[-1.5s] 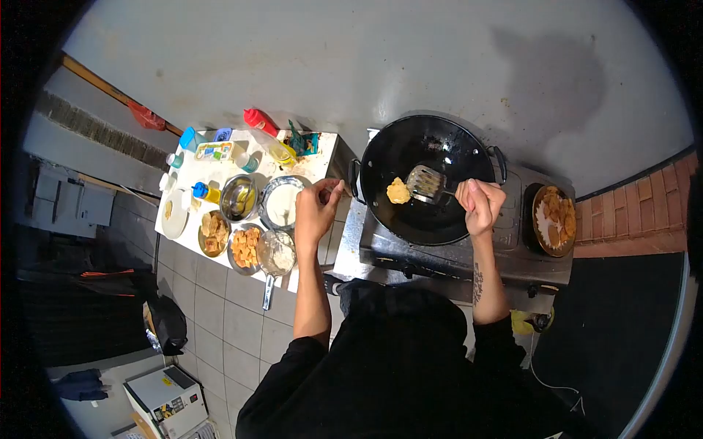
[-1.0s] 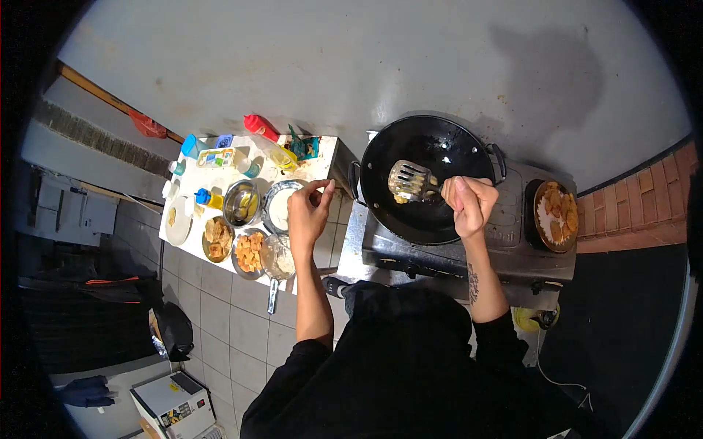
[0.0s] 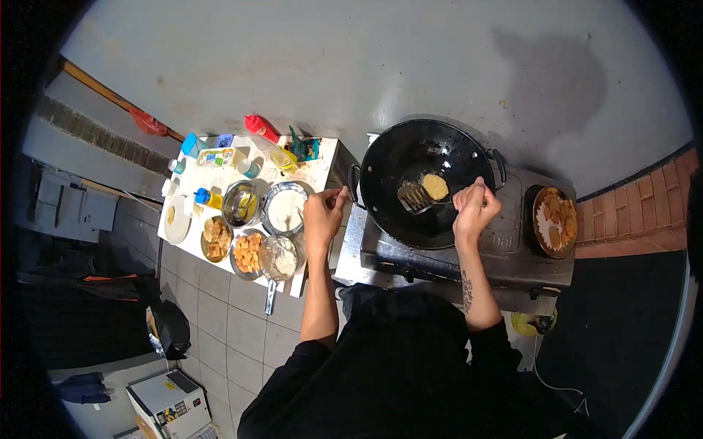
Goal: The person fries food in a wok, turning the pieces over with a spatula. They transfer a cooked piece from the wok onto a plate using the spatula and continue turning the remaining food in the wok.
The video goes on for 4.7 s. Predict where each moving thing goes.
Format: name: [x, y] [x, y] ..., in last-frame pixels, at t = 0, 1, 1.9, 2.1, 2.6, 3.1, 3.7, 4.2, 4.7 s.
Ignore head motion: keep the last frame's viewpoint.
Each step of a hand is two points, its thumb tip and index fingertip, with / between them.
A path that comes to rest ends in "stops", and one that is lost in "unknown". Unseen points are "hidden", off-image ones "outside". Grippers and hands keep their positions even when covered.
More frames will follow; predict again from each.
slotted metal spatula: [426, 201] [436, 205] [443, 196] [441, 189] [444, 188] [452, 193] [448, 189] [454, 191] [453, 186]
irregular golden fritter: [411, 195] [420, 196] [427, 188] [425, 179] [429, 177] [438, 185] [434, 179] [440, 185] [437, 185]
round golden fritter: [435, 187] [429, 171] [414, 154] [408, 158] [406, 169] [409, 173] [409, 178] stops
left hand: [345, 189]/[339, 193] [354, 187]/[346, 191] [351, 186]/[345, 190] [352, 184]/[344, 189] [352, 183]/[345, 187] [351, 181]/[343, 188] [350, 180]/[342, 184] [350, 178]/[340, 182] [349, 172]/[341, 177]
right hand: [480, 178]/[469, 201] [488, 178]/[479, 205] [479, 169]/[475, 197] [480, 169]/[474, 196] [484, 171]/[477, 195] [484, 170]/[479, 195] [475, 168]/[471, 193] [482, 165]/[478, 191] [482, 166]/[483, 192]

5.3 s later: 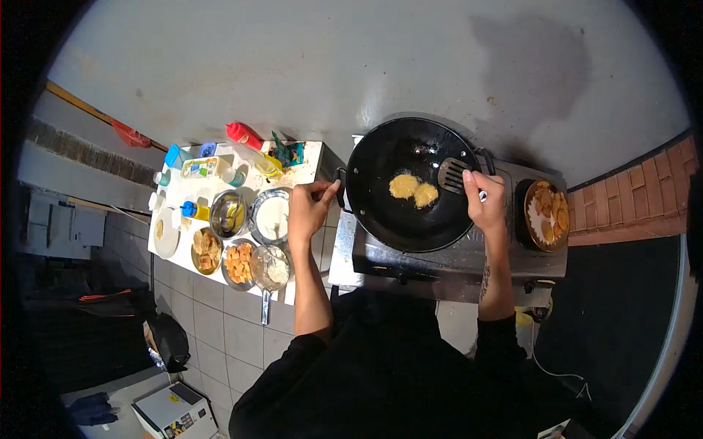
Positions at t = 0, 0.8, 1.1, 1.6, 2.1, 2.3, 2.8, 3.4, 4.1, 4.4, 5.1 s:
slotted metal spatula: [461, 181] [443, 200] [440, 203] [426, 216] [437, 209] [440, 212] [441, 210] [444, 205] [442, 206] [446, 204] [443, 201]
irregular golden fritter: [425, 195] [399, 213] [400, 207] [401, 205] [415, 199] [417, 204] [417, 203] [419, 200] [417, 199] [422, 200] [419, 194]
round golden fritter: [403, 185] [403, 185] [409, 188] [411, 186] [410, 176] [404, 172] [394, 170] [392, 178] [390, 179] [398, 183] [393, 184]
right hand: [466, 171]/[475, 191] [491, 181]/[490, 209] [483, 189]/[482, 219] [473, 187]/[462, 216] [480, 174]/[469, 200] [485, 174]/[477, 202] [478, 168]/[470, 196] [486, 163]/[480, 191] [481, 162]/[475, 191] [484, 160]/[475, 187] [473, 161]/[467, 187]

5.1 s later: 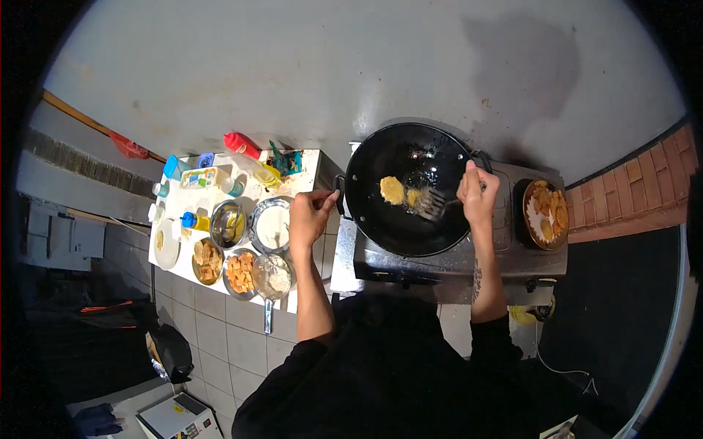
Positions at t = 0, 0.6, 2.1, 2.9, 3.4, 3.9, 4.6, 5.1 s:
slotted metal spatula: [442, 204] [447, 208] [453, 184] [430, 183] [436, 194] [442, 194] [440, 209] [440, 211]
irregular golden fritter: [417, 199] [425, 205] [425, 190] [399, 188] [414, 196] [419, 186] [416, 201] [418, 204]
round golden fritter: [392, 190] [397, 207] [406, 205] [423, 199] [434, 206] [441, 188] [424, 182] [405, 171]
left hand: [336, 193]/[330, 195] [336, 196]/[327, 197] [328, 214]/[320, 208] [328, 214]/[321, 209] [333, 197]/[324, 193] [340, 190]/[330, 192] stops
right hand: [470, 164]/[465, 190] [471, 169]/[467, 192] [453, 175]/[461, 189] [455, 151]/[451, 176] [475, 162]/[471, 190] [468, 161]/[463, 185] [469, 163]/[466, 191] [467, 168]/[462, 194]

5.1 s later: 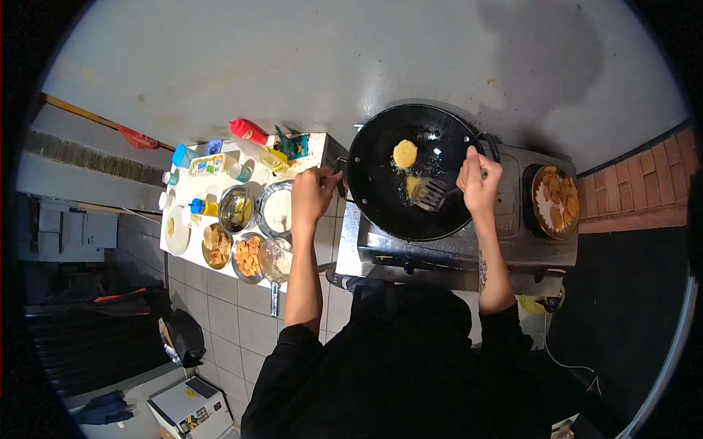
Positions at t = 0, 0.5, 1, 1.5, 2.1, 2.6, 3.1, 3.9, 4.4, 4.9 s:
slotted metal spatula: [442, 194] [444, 188] [443, 187] [446, 185] [444, 187] [441, 182] [461, 163] [439, 193] [434, 182] [448, 191]
irregular golden fritter: [417, 188] [420, 181] [418, 180] [426, 178] [423, 183] [420, 176] [431, 174] [396, 204] [393, 199] [414, 193]
round golden fritter: [405, 154] [398, 166] [394, 165] [402, 169] [399, 187] [398, 185] [408, 180] [400, 175] [416, 174] [422, 169]
right hand: [470, 150]/[465, 178] [470, 145]/[465, 172] [461, 144]/[459, 170] [468, 142]/[466, 166] [467, 143]/[468, 166] [458, 143]/[456, 161] [503, 134]/[497, 162] [476, 148]/[478, 178] [483, 144]/[482, 178] [487, 157]/[489, 191]

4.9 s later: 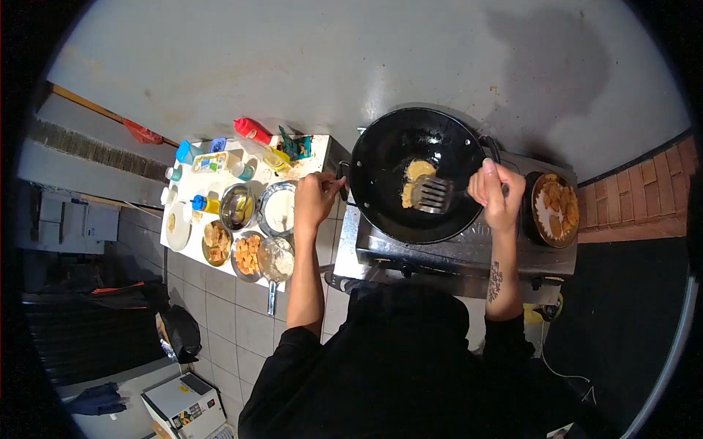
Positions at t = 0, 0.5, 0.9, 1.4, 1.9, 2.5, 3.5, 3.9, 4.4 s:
slotted metal spatula: [446, 194] [444, 197] [434, 207] [436, 204] [440, 197] [445, 201] [445, 203] [446, 196] [449, 198]
irregular golden fritter: [412, 195] [415, 194] [414, 194] [418, 194] [421, 189] [425, 195] [424, 199] [426, 189] [430, 193]
round golden fritter: [421, 172] [421, 172] [420, 172] [411, 157] [403, 162] [398, 168] [399, 173] stops
right hand: [486, 162]/[487, 196] [483, 163]/[486, 191] [467, 171]/[464, 202] [467, 167]/[464, 196] [458, 163]/[460, 191] [471, 155]/[469, 185] stops

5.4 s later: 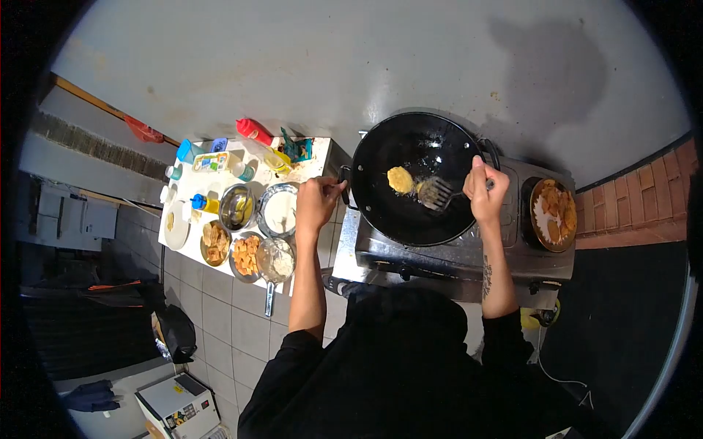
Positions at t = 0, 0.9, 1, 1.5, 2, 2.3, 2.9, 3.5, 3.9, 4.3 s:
slotted metal spatula: [446, 194] [445, 197] [450, 197] [459, 180] [452, 183] [449, 191] [423, 194] [448, 189] [429, 182] [426, 179]
irregular golden fritter: [426, 191] [428, 195] [435, 198] [429, 197] [424, 199] [415, 206] [395, 197] [408, 192] [396, 187] [390, 183]
round golden fritter: [400, 180] [405, 181] [405, 181] [406, 183] [406, 183] [406, 183] [412, 181] [422, 178] [421, 179] [415, 183]
right hand: [476, 159]/[476, 190] [471, 174]/[472, 200] [477, 172]/[477, 199] [495, 164]/[494, 191] [466, 165]/[475, 181] [483, 165]/[485, 189] [459, 170]/[458, 193] [459, 167]/[463, 185] [428, 160]/[441, 176] [447, 140]/[453, 157]

